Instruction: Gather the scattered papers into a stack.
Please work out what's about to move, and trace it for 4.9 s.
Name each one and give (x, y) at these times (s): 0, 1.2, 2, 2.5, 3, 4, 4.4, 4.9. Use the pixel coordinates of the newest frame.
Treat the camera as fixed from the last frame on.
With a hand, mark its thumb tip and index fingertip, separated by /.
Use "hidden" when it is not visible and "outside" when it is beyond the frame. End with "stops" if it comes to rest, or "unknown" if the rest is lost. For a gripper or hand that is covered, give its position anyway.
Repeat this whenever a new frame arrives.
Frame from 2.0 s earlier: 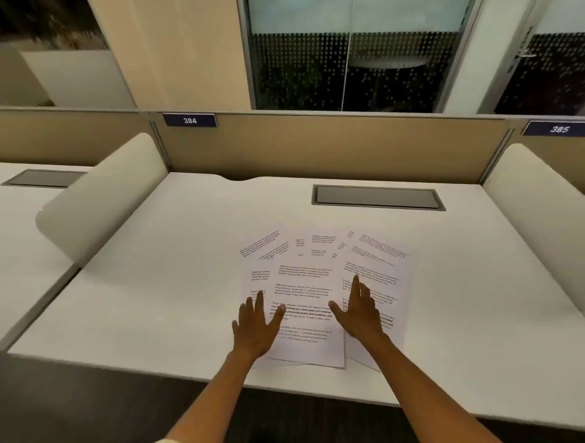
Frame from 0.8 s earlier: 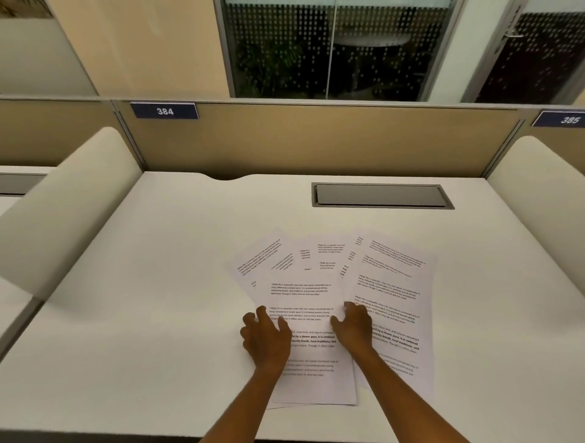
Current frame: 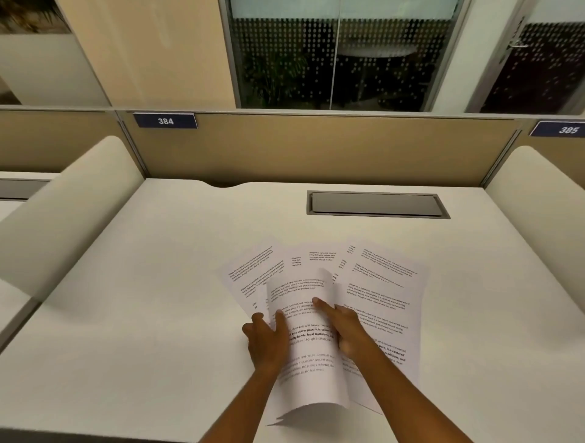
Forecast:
printed white paper sheets: (309, 333) (353, 344) (366, 341) (369, 322) (378, 304) (368, 303) (361, 304) (342, 302)
left hand: (280, 311)/(264, 314) (327, 325)/(327, 322) (345, 314)/(330, 305) (349, 296)/(337, 293) (353, 289)/(335, 278) (352, 276)/(333, 272) (336, 289)/(332, 285) (317, 291)/(303, 284)
right hand: (310, 306)/(314, 309) (382, 345)/(388, 338) (404, 334)/(407, 331) (404, 314)/(408, 311) (422, 298)/(426, 302) (393, 287)/(395, 291) (384, 293)/(390, 289) (364, 288)/(370, 281)

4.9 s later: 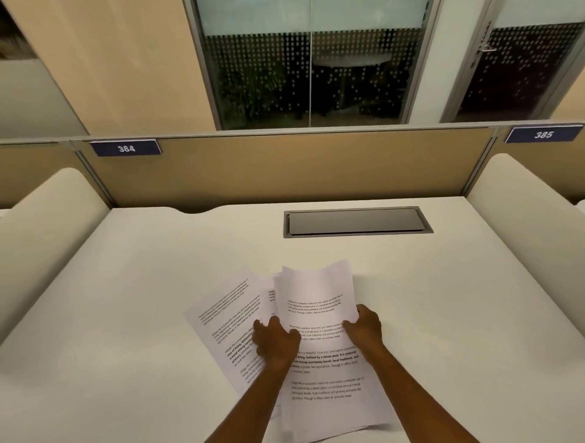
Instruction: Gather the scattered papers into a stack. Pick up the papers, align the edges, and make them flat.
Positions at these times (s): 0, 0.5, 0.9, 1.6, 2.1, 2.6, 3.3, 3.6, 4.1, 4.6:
printed white paper sheets: (322, 340) (309, 340) (300, 344) (263, 340) (260, 342) (263, 339) (253, 339) (257, 340) (253, 345) (256, 329)
left hand: (293, 330)/(278, 321) (282, 321)/(267, 322) (274, 329)/(250, 318) (228, 336)/(220, 332) (222, 339)/(213, 337) (230, 325)/(217, 328) (218, 321)/(204, 333) (222, 321)/(209, 333) (225, 338)/(207, 339) (222, 324)/(210, 310)
right hand: (345, 321)/(351, 312) (331, 322)/(338, 313) (325, 324)/(332, 316) (277, 318)/(287, 301) (283, 310)/(305, 295) (270, 298)/(298, 290) (271, 299)/(281, 313) (267, 309)/(283, 314) (278, 320)/(288, 312) (289, 324)/(296, 329)

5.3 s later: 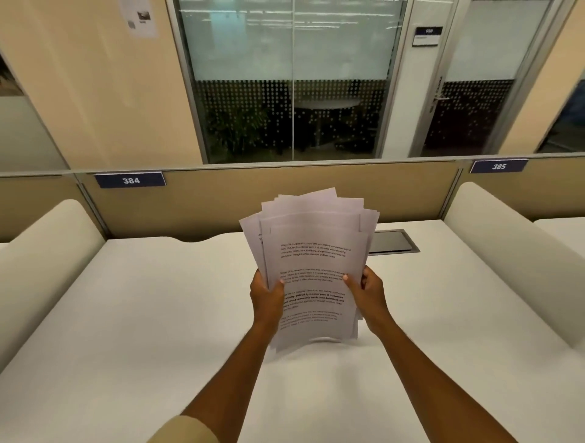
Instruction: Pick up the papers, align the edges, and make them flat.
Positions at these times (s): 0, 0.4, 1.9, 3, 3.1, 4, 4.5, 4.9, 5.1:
printed white paper sheets: (314, 277) (316, 284) (317, 301) (318, 299) (316, 301) (315, 306) (313, 300) (314, 290) (315, 295)
left hand: (283, 277)/(275, 266) (286, 283)/(278, 272) (278, 263)/(281, 270) (297, 264)/(285, 265) (296, 286)/(285, 276) (289, 315)/(287, 303) (287, 317)/(284, 306) (289, 309)/(291, 301) (290, 313)/(292, 305)
right hand: (344, 274)/(347, 270) (347, 282)/(350, 275) (359, 261)/(353, 266) (347, 259)/(350, 263) (339, 282)/(349, 272) (335, 314)/(343, 296) (337, 317)/(343, 302) (343, 306)/(345, 297) (350, 307)/(343, 301)

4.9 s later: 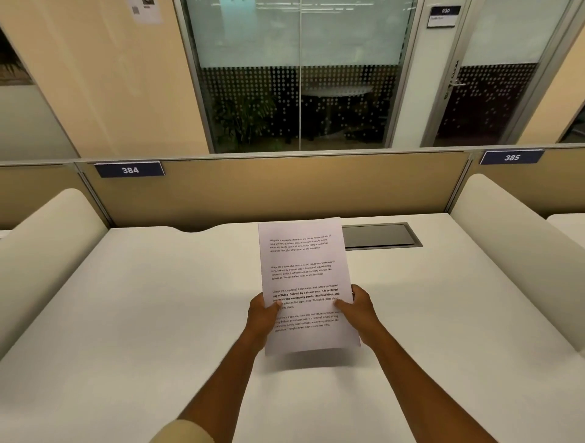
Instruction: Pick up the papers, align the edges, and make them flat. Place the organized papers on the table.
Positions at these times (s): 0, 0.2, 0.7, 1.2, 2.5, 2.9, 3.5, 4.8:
printed white paper sheets: (306, 284) (307, 289) (300, 303) (257, 300) (135, 268) (168, 251) (247, 253) (266, 250)
left hand: (280, 302)/(282, 294) (281, 306)/(283, 298) (269, 322)/(266, 318) (221, 322)/(216, 314) (96, 287)/(95, 283) (132, 276)/(131, 273) (207, 280)/(204, 278) (222, 244)/(223, 250)
right hand: (335, 301)/(338, 292) (343, 302)/(336, 296) (334, 315)/(327, 310) (290, 307)/(286, 302) (163, 280)/(167, 275) (198, 263)/(200, 259) (278, 265)/(279, 261) (306, 248)/(323, 237)

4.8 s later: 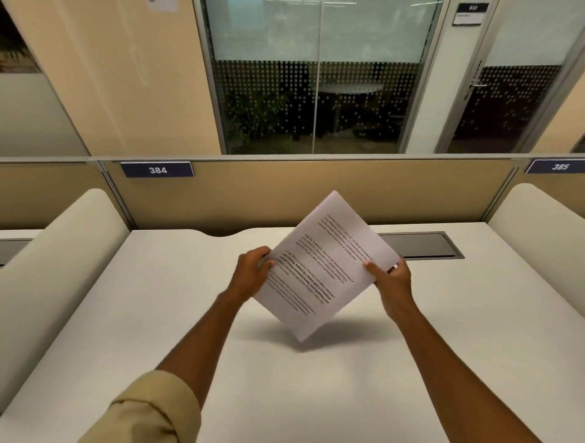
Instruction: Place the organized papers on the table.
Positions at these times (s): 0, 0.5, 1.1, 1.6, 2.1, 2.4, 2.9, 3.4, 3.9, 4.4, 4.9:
printed white paper sheets: (320, 266) (317, 276) (322, 293) (320, 298) (319, 303) (318, 303) (309, 265) (328, 267) (327, 279) (326, 286) (324, 286)
left hand: (273, 259)/(273, 265) (281, 242)/(279, 251) (267, 286)/(265, 276) (264, 307)/(266, 300) (261, 315)/(263, 304) (261, 312)/(263, 305) (264, 235)/(262, 243) (302, 226)/(295, 226) (294, 274)/(299, 267) (288, 291)/(292, 282) (286, 297)/(289, 288)
right hand: (364, 264)/(380, 252) (364, 261)/(362, 255) (371, 279)/(368, 274) (369, 292)/(369, 284) (368, 306)/(370, 293) (367, 305)/(367, 293) (367, 287)/(372, 282) (359, 258)/(356, 257) (363, 271)/(360, 269) (356, 288)/(356, 281) (354, 293)/(355, 283)

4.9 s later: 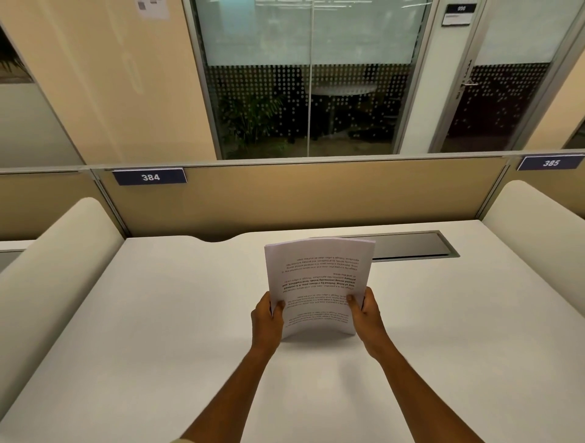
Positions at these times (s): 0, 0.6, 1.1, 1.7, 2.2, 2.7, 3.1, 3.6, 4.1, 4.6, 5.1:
printed white paper sheets: (318, 290) (302, 269) (311, 295) (314, 296) (314, 298) (313, 297) (303, 300) (311, 309) (304, 318) (268, 302) (201, 307)
left hand: (281, 301)/(284, 292) (267, 247)/(267, 254) (287, 270)/(277, 270) (260, 298)/(263, 292) (259, 304)/(261, 296) (260, 294)/(262, 286) (266, 257)/(264, 262) (282, 253)/(276, 250) (249, 269)/(231, 260) (236, 329)/(237, 317) (161, 329)/(168, 326)
right hand: (349, 295)/(349, 286) (364, 264)/(372, 256) (361, 272)/(356, 271) (368, 279)/(364, 278) (366, 294)/(366, 286) (363, 291)/(364, 288) (361, 287)/(364, 276) (345, 300)/(342, 299) (335, 305)/(333, 307) (298, 302)/(295, 303) (233, 310)/(233, 306)

